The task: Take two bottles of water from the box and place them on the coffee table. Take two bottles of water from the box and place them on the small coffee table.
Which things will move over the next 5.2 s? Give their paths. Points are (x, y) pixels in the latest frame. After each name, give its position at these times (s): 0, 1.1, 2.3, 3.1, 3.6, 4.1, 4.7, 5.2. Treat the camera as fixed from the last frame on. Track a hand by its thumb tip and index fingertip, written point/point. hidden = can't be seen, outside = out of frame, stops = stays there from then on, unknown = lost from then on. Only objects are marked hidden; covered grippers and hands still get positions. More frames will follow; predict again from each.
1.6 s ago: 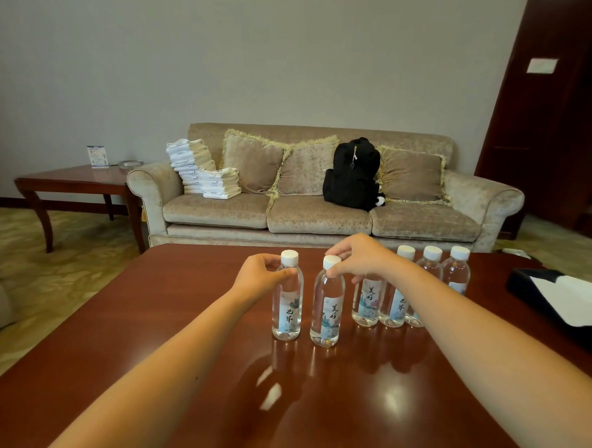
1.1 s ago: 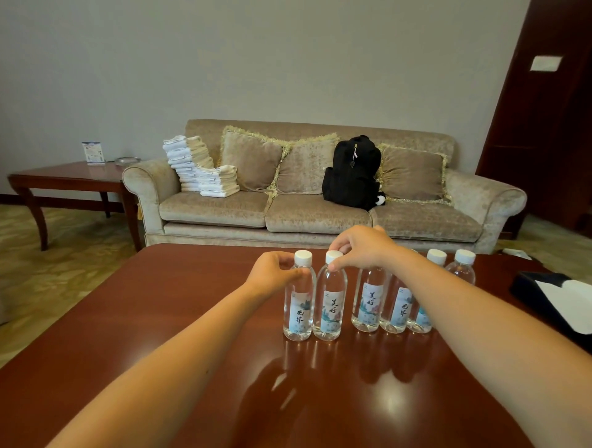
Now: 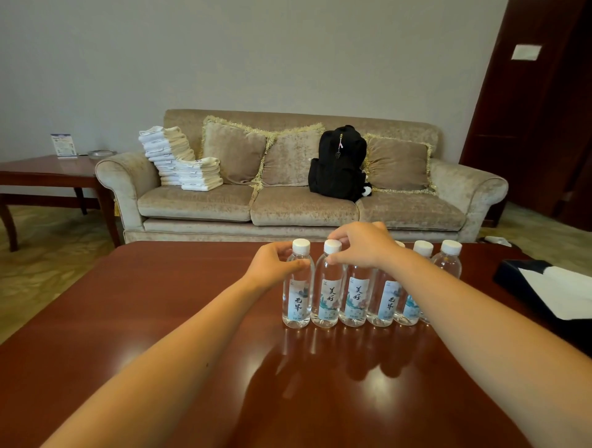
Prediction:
left hand: (308, 261)/(305, 248) (294, 393)/(279, 353) outside/(273, 422) unknown
right hand: (323, 256)/(326, 242) (317, 383)/(324, 351) (346, 446)/(348, 393) unknown

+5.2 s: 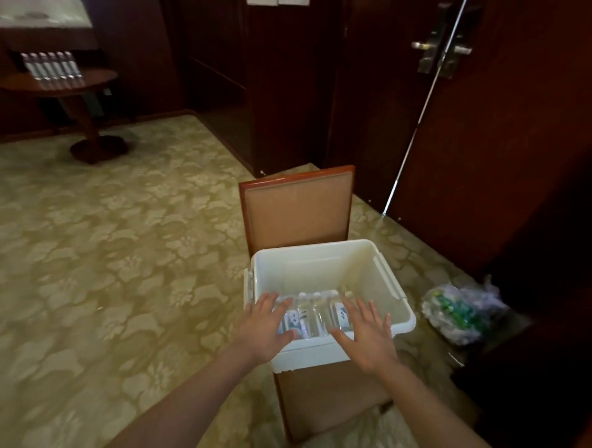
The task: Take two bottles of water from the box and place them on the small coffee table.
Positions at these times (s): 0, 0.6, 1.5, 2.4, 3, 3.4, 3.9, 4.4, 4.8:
clear water bottle with white cap: (318, 317) (318, 317) (318, 317) (327, 325) (327, 326) (316, 310) (283, 272) (226, 279) (133, 397)
clear water bottle with white cap: (338, 314) (338, 314) (338, 314) (342, 323) (343, 326) (334, 300) (305, 264) (250, 261) (170, 349)
left hand: (297, 326)/(291, 293) (315, 297)/(305, 279) (325, 307)/(314, 288) (328, 316)/(321, 293) (337, 313)/(325, 303) (318, 293)/(306, 287) (279, 245)/(280, 249) (231, 237)/(214, 260) (131, 351)/(102, 374)
right hand: (333, 323)/(345, 294) (338, 293)/(341, 278) (333, 309)/(330, 288) (343, 321)/(338, 295) (341, 322)/(339, 300) (329, 298)/(329, 272) (303, 257)/(301, 240) (244, 252)/(230, 237) (153, 351)/(132, 327)

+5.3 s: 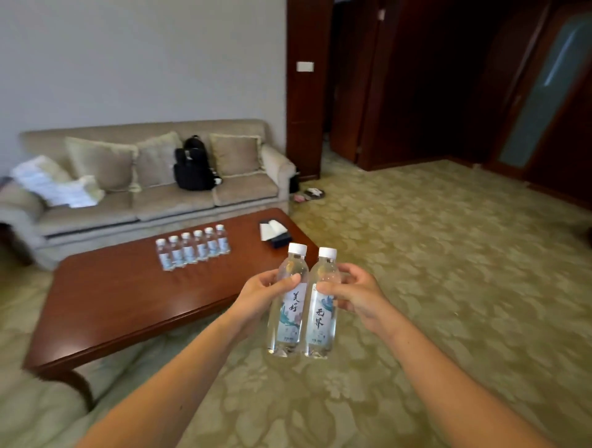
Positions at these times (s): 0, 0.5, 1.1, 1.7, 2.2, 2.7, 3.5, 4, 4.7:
clear water bottle with white cap: (290, 301) (92, 317) outside outside outside outside outside outside outside
clear water bottle with white cap: (322, 304) (135, 300) outside outside outside outside outside outside outside
left hand: (302, 281)/(301, 283) (90, 293)/(95, 294) outside outside outside outside outside outside outside
right hand: (315, 291)/(326, 269) (117, 290)/(130, 266) outside outside outside outside outside outside outside

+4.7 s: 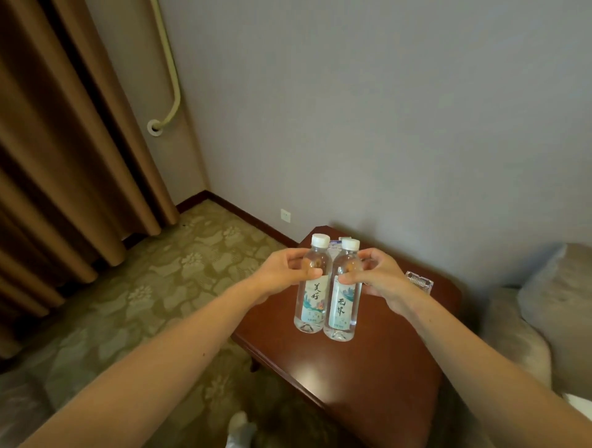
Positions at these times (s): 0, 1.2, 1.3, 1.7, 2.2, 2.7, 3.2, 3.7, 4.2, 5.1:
clear water bottle with white cap: (314, 285) (312, 272) (312, 274) (314, 277) (313, 280) (314, 279) (314, 279) (314, 279) (314, 279) hidden
clear water bottle with white cap: (344, 290) (326, 277) (325, 279) (325, 283) (325, 287) (328, 286) (328, 286) (328, 286) (328, 286) hidden
left hand: (321, 274)/(316, 253) (311, 275)/(318, 260) (311, 276)/(318, 261) (311, 281)/(318, 265) (309, 285)/(317, 270) (308, 291)/(311, 262) (289, 294)/(299, 259) (331, 322)/(353, 285) (434, 430)/(488, 407) unknown
right hand: (338, 282)/(349, 259) (322, 281)/(335, 268) (321, 283)/(334, 270) (321, 288)/(333, 275) (321, 294)/(333, 278) (316, 301)/(341, 282) (304, 304)/(338, 287) (348, 335)/(401, 330) outside unknown

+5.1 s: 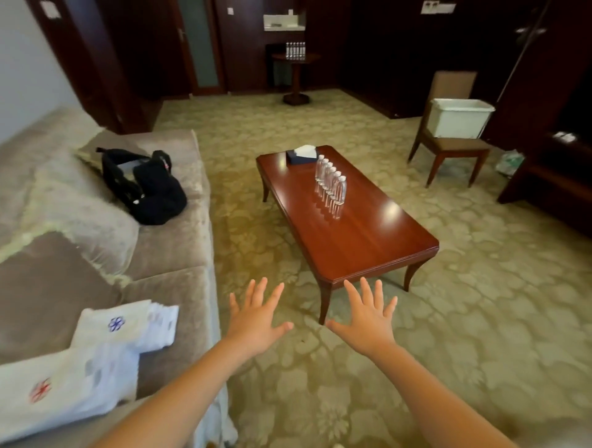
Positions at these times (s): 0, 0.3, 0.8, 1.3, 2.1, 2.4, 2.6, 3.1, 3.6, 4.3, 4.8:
left hand: (294, 320)/(281, 281) (352, 263)/(343, 232) (415, 205)/(415, 184) (457, 178)/(461, 162) (519, 150)/(516, 137) (523, 136)/(521, 124) (523, 124)/(521, 113) (518, 111)/(513, 101) (508, 101)/(501, 93) (475, 92)/(469, 86) (461, 100)/(454, 98)
right hand: (326, 316)/(348, 277) (375, 267)/(395, 238) (434, 212)/(460, 195) (478, 182)/(507, 172) (537, 154)/(554, 141) (538, 138)/(551, 127) (536, 126)/(548, 116) (527, 111)/(534, 101) (518, 100)/(520, 91) (485, 91)/(488, 85) (469, 102)/(469, 100)

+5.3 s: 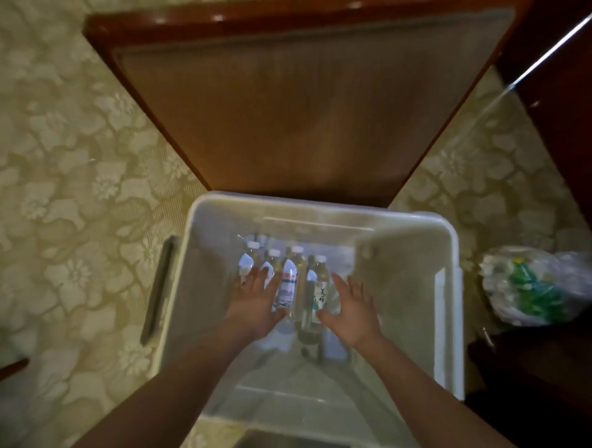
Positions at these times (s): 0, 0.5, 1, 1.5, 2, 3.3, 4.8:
clear water bottle with white cap: (291, 282) (291, 282) (302, 284) (308, 297) (239, 326) hidden hidden
clear water bottle with white cap: (316, 293) (317, 294) (325, 298) (332, 314) (284, 316) outside hidden
left hand: (291, 302)/(278, 265) (299, 271)/(288, 254) (313, 274)/(299, 254) (315, 291)/(309, 262) (249, 308)/(228, 263) unknown
right hand: (318, 310)/(334, 271) (307, 288)/(320, 273) (322, 292)/(331, 280) (327, 307)/(338, 287) (283, 315)/(281, 281) unknown

